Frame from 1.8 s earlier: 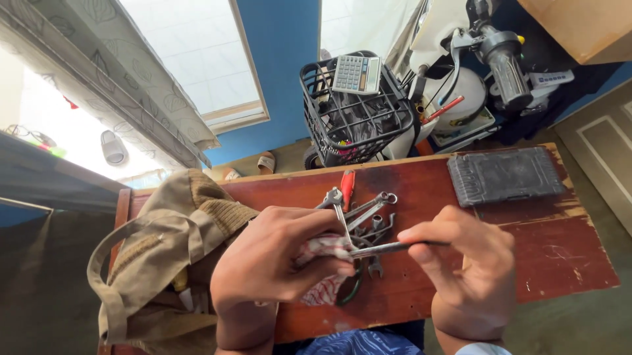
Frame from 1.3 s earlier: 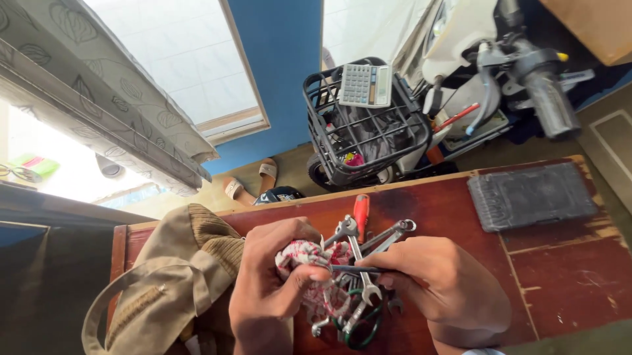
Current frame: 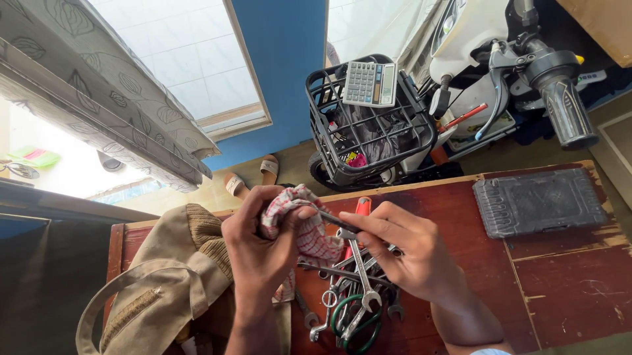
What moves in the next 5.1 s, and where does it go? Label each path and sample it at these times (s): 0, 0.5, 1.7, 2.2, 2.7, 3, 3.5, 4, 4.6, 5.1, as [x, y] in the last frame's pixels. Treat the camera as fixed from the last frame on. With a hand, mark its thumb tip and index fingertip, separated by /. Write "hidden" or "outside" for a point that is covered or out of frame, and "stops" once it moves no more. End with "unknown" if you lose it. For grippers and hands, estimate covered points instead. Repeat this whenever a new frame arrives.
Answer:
red and white checkered rag: [299, 225] [304, 221] [302, 218] [307, 210] [301, 208] [331, 211] [338, 219] [333, 227] [339, 220] [342, 228]
dark combination wrench: [333, 220] [337, 222] [340, 214] [342, 216] [337, 205] [348, 205] [348, 218] [350, 234] [351, 213] [349, 224]
left hand: [310, 205]/[293, 201] [306, 209]/[291, 201] [305, 208]/[285, 199] [306, 198]/[289, 189] [276, 188]/[285, 185] [336, 203]/[336, 189] [337, 217]/[343, 206] [341, 235]/[345, 218] [352, 231]/[340, 206] [343, 237]/[347, 221]
right hand: [361, 237]/[346, 214] [360, 231]/[348, 220] [374, 226]/[361, 220] [349, 230]/[341, 211] [355, 213]/[342, 213] [345, 217]/[337, 217] [355, 235]/[342, 231] [344, 244]/[351, 256] [356, 237]/[351, 238] [355, 246]/[355, 256]

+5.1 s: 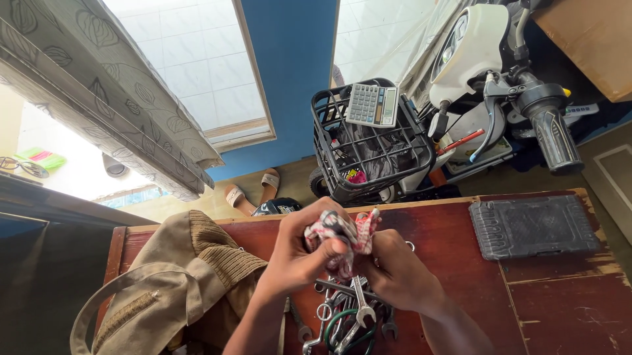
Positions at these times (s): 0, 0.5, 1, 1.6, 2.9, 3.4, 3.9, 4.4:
red and white checkered rag: [342, 236] [338, 224] [346, 234] [340, 224] [338, 236] [329, 232] [342, 238] [339, 237]
dark combination wrench: [349, 236] [343, 223] [375, 224] [388, 211] [365, 222] [353, 226] [362, 231] [351, 229]
left hand: [343, 243]/[347, 230] [340, 235]/[339, 222] [378, 245]/[369, 226] [359, 229]/[345, 211] [351, 226]/[338, 208] [333, 219]/[322, 204] [360, 235]/[351, 222] [349, 235]/[336, 217]
right hand: [353, 257]/[353, 266] [358, 239]/[354, 234] [388, 225]/[381, 218] [420, 202]/[421, 197] [379, 236]/[364, 225] [363, 247]/[353, 236] [372, 245]/[350, 236] [363, 253]/[349, 254]

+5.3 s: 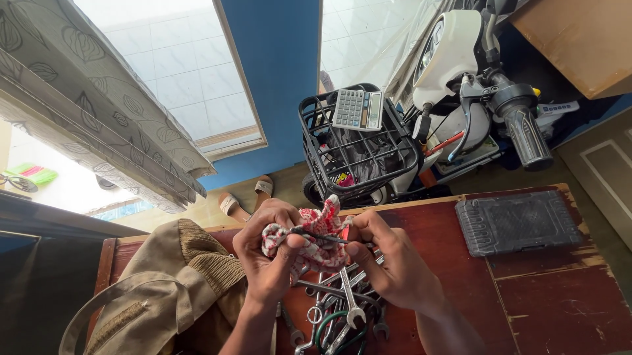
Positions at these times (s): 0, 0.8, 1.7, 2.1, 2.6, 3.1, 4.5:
red and white checkered rag: [309, 240] [327, 241] [323, 248] [330, 249] [340, 255] [330, 245] [295, 222]
dark combination wrench: [325, 238] [343, 234] [326, 243] [333, 226] [367, 239] [378, 223] [332, 257]
left hand: [299, 235]/[292, 234] [347, 246]/[336, 228] [328, 254]/[328, 237] [341, 235]/[344, 230] [365, 252]/[363, 251] [350, 242]/[345, 234] [258, 217]/[267, 201]
right hand: [350, 247]/[347, 241] [353, 255]/[345, 262] [351, 248]/[347, 262] [347, 256]/[340, 235] [374, 236]/[371, 216] [415, 216]/[418, 211] [344, 267]/[332, 252]

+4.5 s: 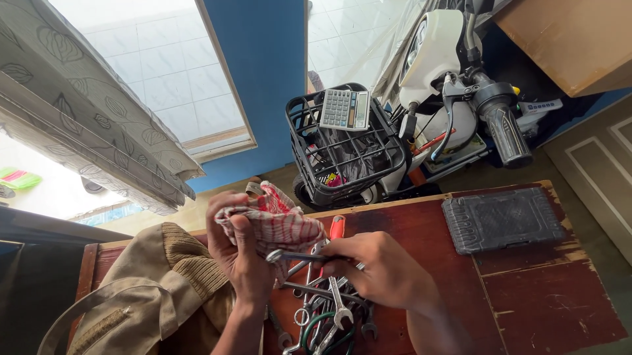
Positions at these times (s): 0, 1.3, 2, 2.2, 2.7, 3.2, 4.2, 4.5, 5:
red and white checkered rag: [274, 224] [305, 223] [298, 242] [296, 238] [279, 234] [248, 239] [263, 239] [274, 262] [269, 278]
dark combination wrench: [314, 258] [326, 231] [317, 251] [312, 250] [273, 237] [234, 246] [263, 239] [281, 260] [290, 279]
left hand: [234, 220]/[245, 203] [280, 250]/[296, 211] [297, 256]/[298, 227] [292, 248]/[294, 230] [237, 219]/[249, 200] [195, 224]/[205, 206] [225, 225]/[229, 211] [237, 258]/[238, 242] [221, 271]/[222, 240]
right hand: [326, 268]/[314, 253] [335, 248]/[324, 246] [320, 263]/[310, 260] [310, 266]/[307, 259] [315, 226]/[318, 238] [325, 144]/[340, 127] [311, 241]/[311, 242] [312, 289]/[308, 263] [307, 307]/[316, 316]

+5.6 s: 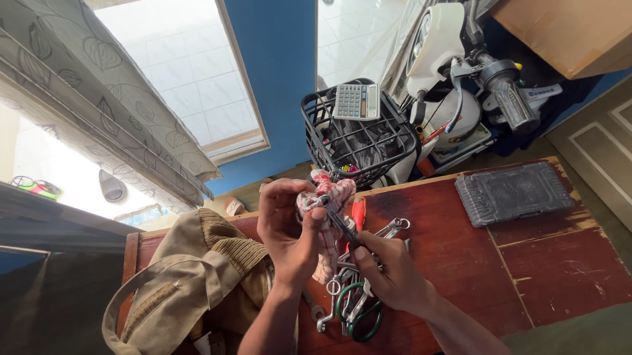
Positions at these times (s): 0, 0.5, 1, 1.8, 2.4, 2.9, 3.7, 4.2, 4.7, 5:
red and white checkered rag: [326, 207] [335, 211] [346, 210] [349, 200] [365, 207] [358, 202] [353, 207] [360, 193] [330, 196] [349, 196]
dark combination wrench: [344, 227] [344, 224] [343, 226] [338, 226] [354, 226] [343, 234] [351, 237] [356, 209] [334, 225] [348, 218]
left hand: [318, 207]/[301, 190] [313, 201]/[307, 187] [313, 201]/[326, 185] [319, 198]/[317, 183] [345, 205]/[351, 189] [339, 207]/[332, 186] [347, 209]/[338, 186] [332, 205]/[335, 169] [310, 203]/[300, 173] [332, 206]/[326, 177]
right hand: [357, 248]/[356, 262] [361, 247]/[366, 267] [365, 245]/[367, 266] [360, 245]/[366, 264] [364, 239]/[367, 261] [353, 247]/[357, 272] [356, 247]/[350, 265] [362, 223]/[361, 244] [348, 241]/[350, 261] [356, 235]/[358, 253]

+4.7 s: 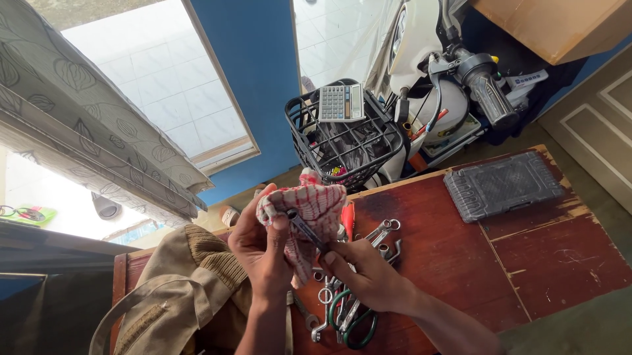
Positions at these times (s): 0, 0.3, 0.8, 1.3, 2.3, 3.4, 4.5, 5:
red and white checkered rag: [304, 210] [324, 209] [309, 211] [308, 210] [302, 223] [285, 204] [289, 200] [289, 201]
dark combination wrench: [313, 238] [327, 229] [318, 232] [318, 231] hidden hidden hidden hidden
gray calculator: [342, 104] [342, 104] [342, 104] [342, 104] [342, 104] [341, 103] [341, 116] [339, 115]
left hand: [281, 220]/[273, 188] [305, 221]/[300, 190] [288, 221]/[278, 193] [287, 223]/[278, 193] [272, 219]/[291, 213] [262, 198]/[278, 190] [271, 189]/[289, 182] [269, 190]/[288, 183]
right hand: [327, 254]/[331, 273] [336, 247]/[340, 265] [335, 248]/[343, 266] [335, 247]/[340, 266] [307, 259]/[296, 253] [353, 113]/[364, 97] [369, 105]/[358, 98] [361, 121]/[349, 114]

